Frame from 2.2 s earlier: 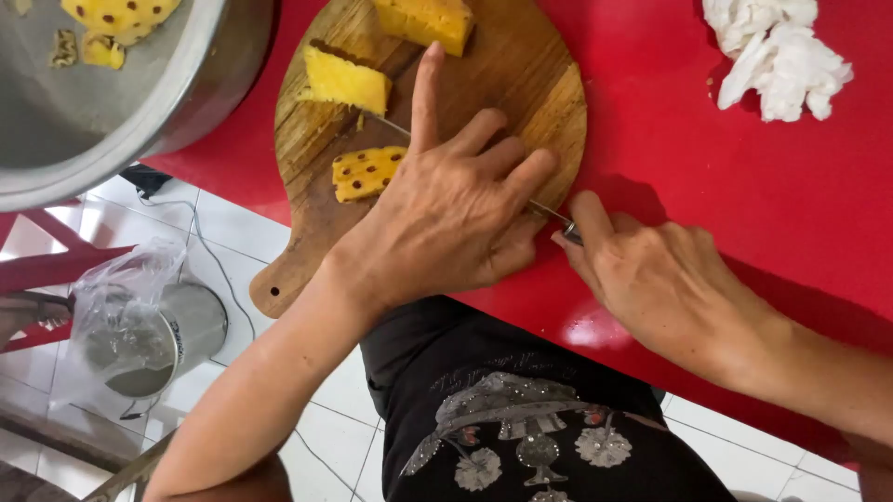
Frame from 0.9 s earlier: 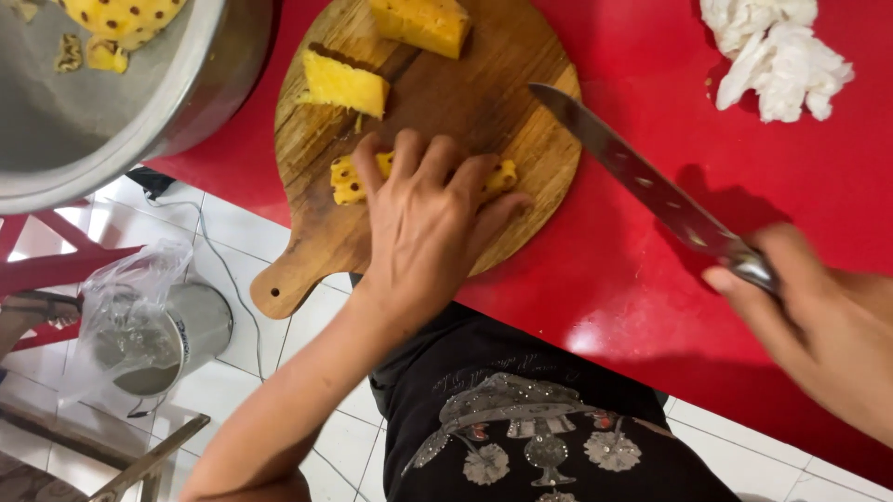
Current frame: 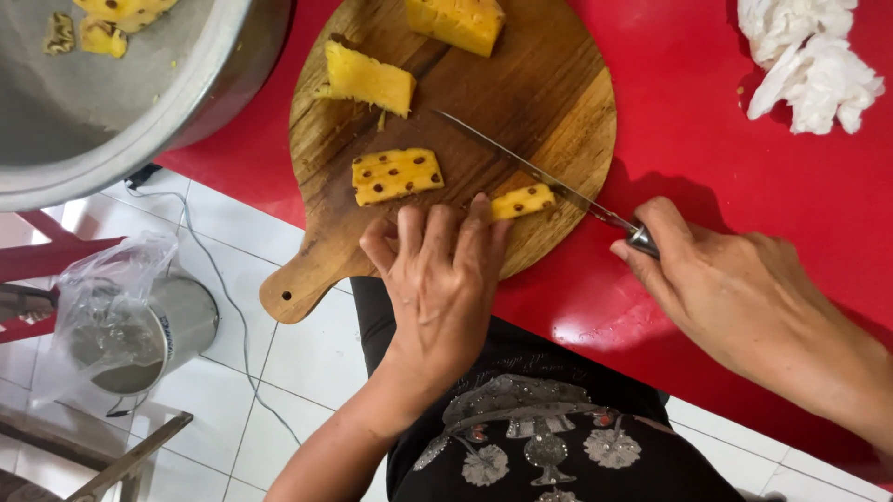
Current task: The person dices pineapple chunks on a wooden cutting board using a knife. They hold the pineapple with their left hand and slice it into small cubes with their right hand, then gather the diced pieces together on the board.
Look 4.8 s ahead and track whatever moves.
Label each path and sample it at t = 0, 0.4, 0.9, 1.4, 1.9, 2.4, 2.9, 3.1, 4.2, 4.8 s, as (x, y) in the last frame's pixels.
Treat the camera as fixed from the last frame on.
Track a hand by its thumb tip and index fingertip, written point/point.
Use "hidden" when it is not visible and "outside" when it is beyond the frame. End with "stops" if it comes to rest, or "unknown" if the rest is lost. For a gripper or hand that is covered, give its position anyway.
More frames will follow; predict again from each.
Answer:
kitchen knife: (565, 190) (591, 195) (579, 191) (568, 185) (530, 163) (575, 178) (590, 198) (600, 208) (583, 212) (562, 169)
narrow pineapple strip: (511, 205) (514, 192) (512, 188) (506, 186) (507, 190) (509, 187) (506, 189) (504, 188) (500, 194) (514, 182)
left hand: (508, 219)/(481, 197) (525, 202)/(484, 197) (517, 197)/(488, 185) (506, 194)/(481, 181) (506, 198)/(482, 194) (507, 193)/(480, 194) (500, 193)/(479, 191) (499, 189)/(478, 191) (501, 198)/(474, 189) (521, 187)/(493, 181)
right hand: (628, 262)/(660, 248) (652, 269)/(674, 259) (637, 271)/(673, 254) (639, 270)/(683, 266) (610, 235)/(638, 245) (648, 259)/(688, 258) (657, 290)/(699, 282) (667, 299)/(713, 290) (649, 299)/(687, 290) (650, 233)/(671, 227)

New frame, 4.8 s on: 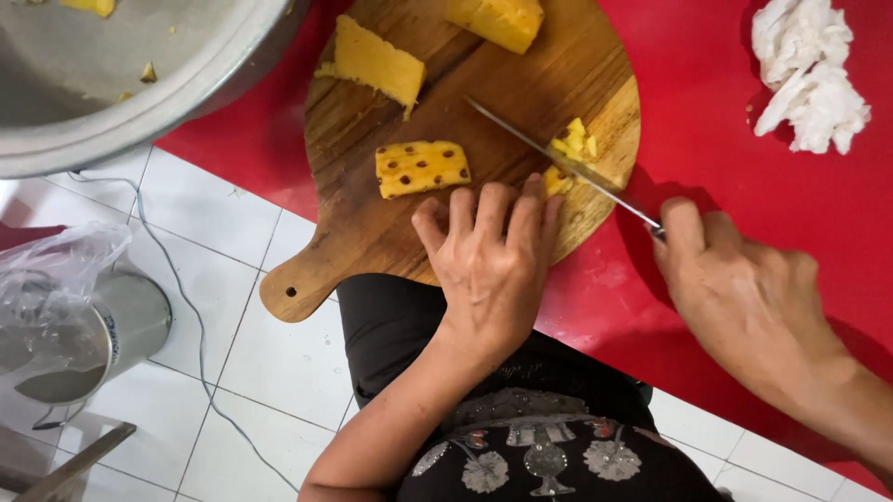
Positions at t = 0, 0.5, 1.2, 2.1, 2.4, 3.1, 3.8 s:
kitchen knife: (583, 173) (596, 203) (564, 183) (557, 184) (581, 164) (582, 216) (577, 199)
narrow pineapple strip: (554, 181) (554, 180) (550, 179) (547, 182) (553, 190) (547, 193) (547, 199)
left hand: (560, 187)/(533, 179) (559, 182)/(532, 186) (557, 179)/(531, 187) (551, 182)/(530, 181) (552, 186)/(531, 186) (532, 189)/(516, 197) (530, 199)/(514, 231)
right hand: (668, 240)/(690, 234) (670, 286)/(693, 263) (652, 243)/(679, 252) (618, 263)/(654, 259) (644, 245)/(678, 246) (647, 303)/(682, 292) (641, 282)/(675, 274)

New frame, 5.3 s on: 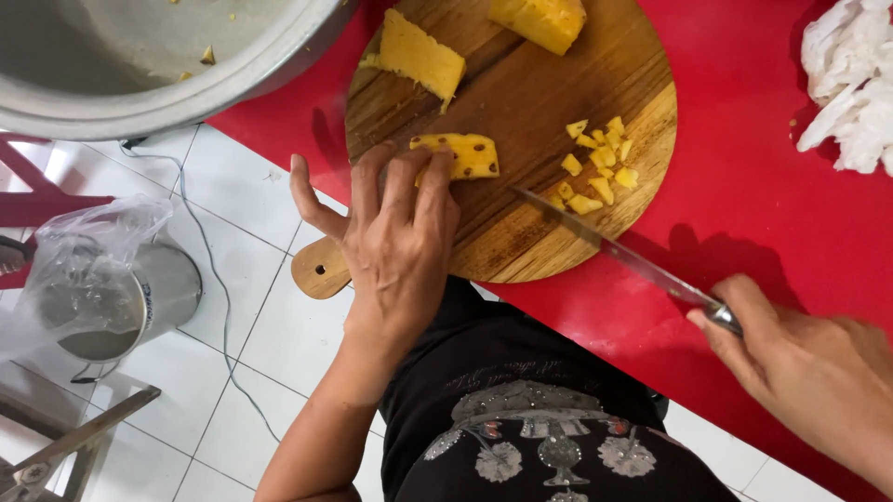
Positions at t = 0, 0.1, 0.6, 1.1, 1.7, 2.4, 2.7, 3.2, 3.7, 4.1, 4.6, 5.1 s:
kitchen knife: (635, 261) (639, 243) (635, 209) (601, 198) (573, 185) (599, 197) (566, 171) (591, 196) (565, 181) (583, 188) (566, 168) (586, 192)
narrow pineapple strip: hidden (469, 172) (544, 208) (564, 203) (555, 197) (567, 198) (568, 199) (572, 211) stops
left hand: (410, 179)/(440, 159) (415, 175)/(441, 167) (535, 236)/(531, 205) (547, 218)/(537, 212) (534, 203)/(532, 199) (543, 198)/(542, 200) (544, 199)/(542, 204) (549, 222)/(550, 203) (553, 216)/(552, 205) (549, 213)/(554, 202) (546, 209)/(557, 198) (551, 215)/(544, 214)
right hand: (703, 327)/(732, 307) (705, 308)/(734, 290) (691, 283)/(728, 268) (662, 280)/(700, 272) (649, 272)/(675, 276) (658, 289)/(702, 289) (640, 257)/(658, 265) (647, 286)/(690, 292) (628, 270)/(656, 274) (644, 281)/(681, 284) (622, 254)/(646, 251) (641, 285)/(684, 285)

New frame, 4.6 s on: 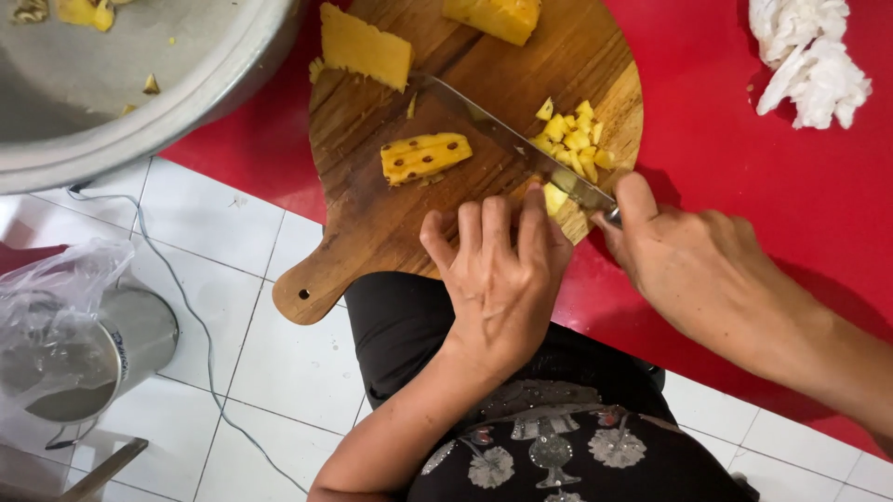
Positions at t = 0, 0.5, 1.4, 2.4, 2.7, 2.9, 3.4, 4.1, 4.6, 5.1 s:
kitchen knife: (537, 159) (560, 180) (556, 166) (543, 148) (554, 172) (554, 175) (553, 173) (568, 177) (587, 211) (566, 176)
brown-spotted pineapple slice: (426, 156) (426, 156) (426, 156) (426, 156) (426, 156) (426, 156) (426, 156) (426, 156) (446, 166) (428, 150)
left hand: (525, 204)/(534, 192) (531, 208)/(524, 209) (530, 193)/(532, 207) (546, 195)/(533, 199) (556, 190)/(531, 189) (555, 186)/(534, 193) (551, 193)/(528, 201) (465, 199)/(473, 162) (440, 187)/(421, 159) (388, 177)/(409, 153)
right hand: (604, 238)/(627, 232) (626, 266)/(668, 260) (619, 249)/(651, 249) (608, 238)/(635, 234) (623, 259)/(665, 255) (622, 253)/(657, 249) (624, 256)/(661, 256) (623, 257)/(648, 263) (648, 286)/(678, 277) (628, 249)/(662, 239)

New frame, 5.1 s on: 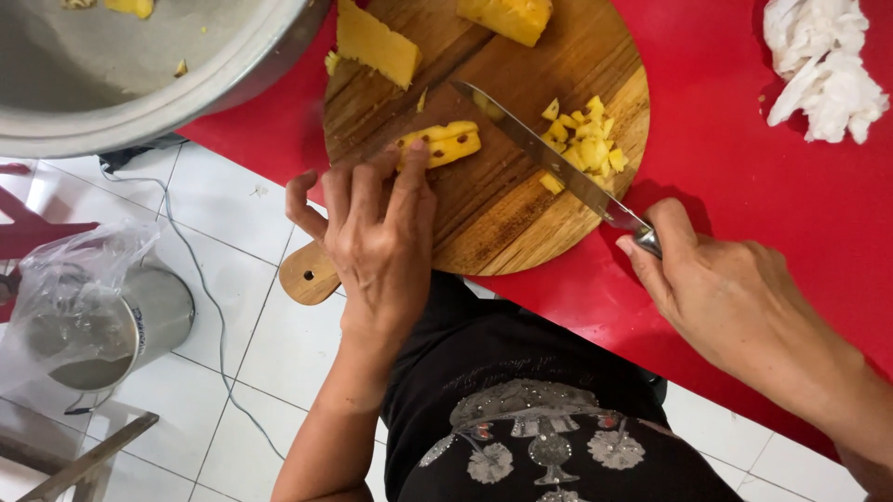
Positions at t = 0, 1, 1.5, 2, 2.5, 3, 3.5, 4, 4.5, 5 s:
kitchen knife: (572, 179) (561, 179) (551, 180) (557, 195) (558, 173) (569, 177) (576, 196) (579, 208) (571, 199) (538, 173)
brown-spotted pineapple slice: (437, 145) (492, 194) (489, 189) (498, 193) (469, 168) (433, 138) (433, 138) (433, 138) (414, 149) (405, 170)
narrow pineapple strip: hidden hidden hidden hidden hidden (475, 158) (513, 195) (523, 203) (510, 209) (520, 205)
left hand: (396, 168)/(416, 145) (478, 226)/(454, 176) (483, 210)/(454, 180) (497, 215)/(473, 182) (439, 192)/(444, 183) (426, 184)/(435, 150) (502, 216)/(490, 198) (518, 221)/(503, 195) (393, 173)/(415, 135) (503, 215)/(489, 207)
right hand: (630, 254)/(664, 245) (625, 263)/(662, 262) (620, 261)/(658, 261) (620, 282)/(657, 280) (627, 264)/(664, 251) (631, 262)/(664, 249) (632, 281)/(664, 275) (635, 294)/(674, 282) (627, 288)/(667, 278) (594, 253)/(625, 254)

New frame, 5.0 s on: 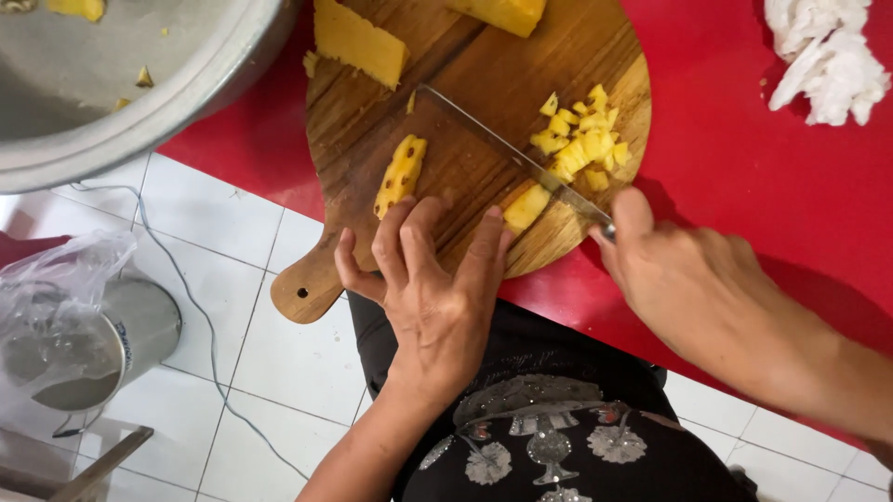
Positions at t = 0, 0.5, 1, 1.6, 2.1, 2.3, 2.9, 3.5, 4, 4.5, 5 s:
kitchen knife: (537, 170) (552, 187) (534, 160) (530, 156) (513, 173) (529, 165) (533, 170) (528, 181) (514, 145) (511, 167) (513, 181)
left hand: (506, 219)/(492, 213) (502, 239)/(485, 242) (492, 240)/(490, 248) (492, 236)/(499, 240) (496, 235)/(499, 239) (497, 230)/(501, 237) (504, 221)/(503, 234) (508, 224)/(507, 228) (504, 223)/(505, 238) (525, 228)/(506, 221) (531, 219)/(510, 223)
right hand: (599, 252)/(632, 251) (613, 270)/(650, 268) (601, 246)/(634, 249) (594, 239)/(621, 241) (580, 251)/(614, 245) (595, 250)/(630, 252) (594, 256)/(637, 252) (589, 262)/(631, 261) (580, 233)/(615, 237) (573, 249)/(606, 248) (584, 258)/(614, 246)

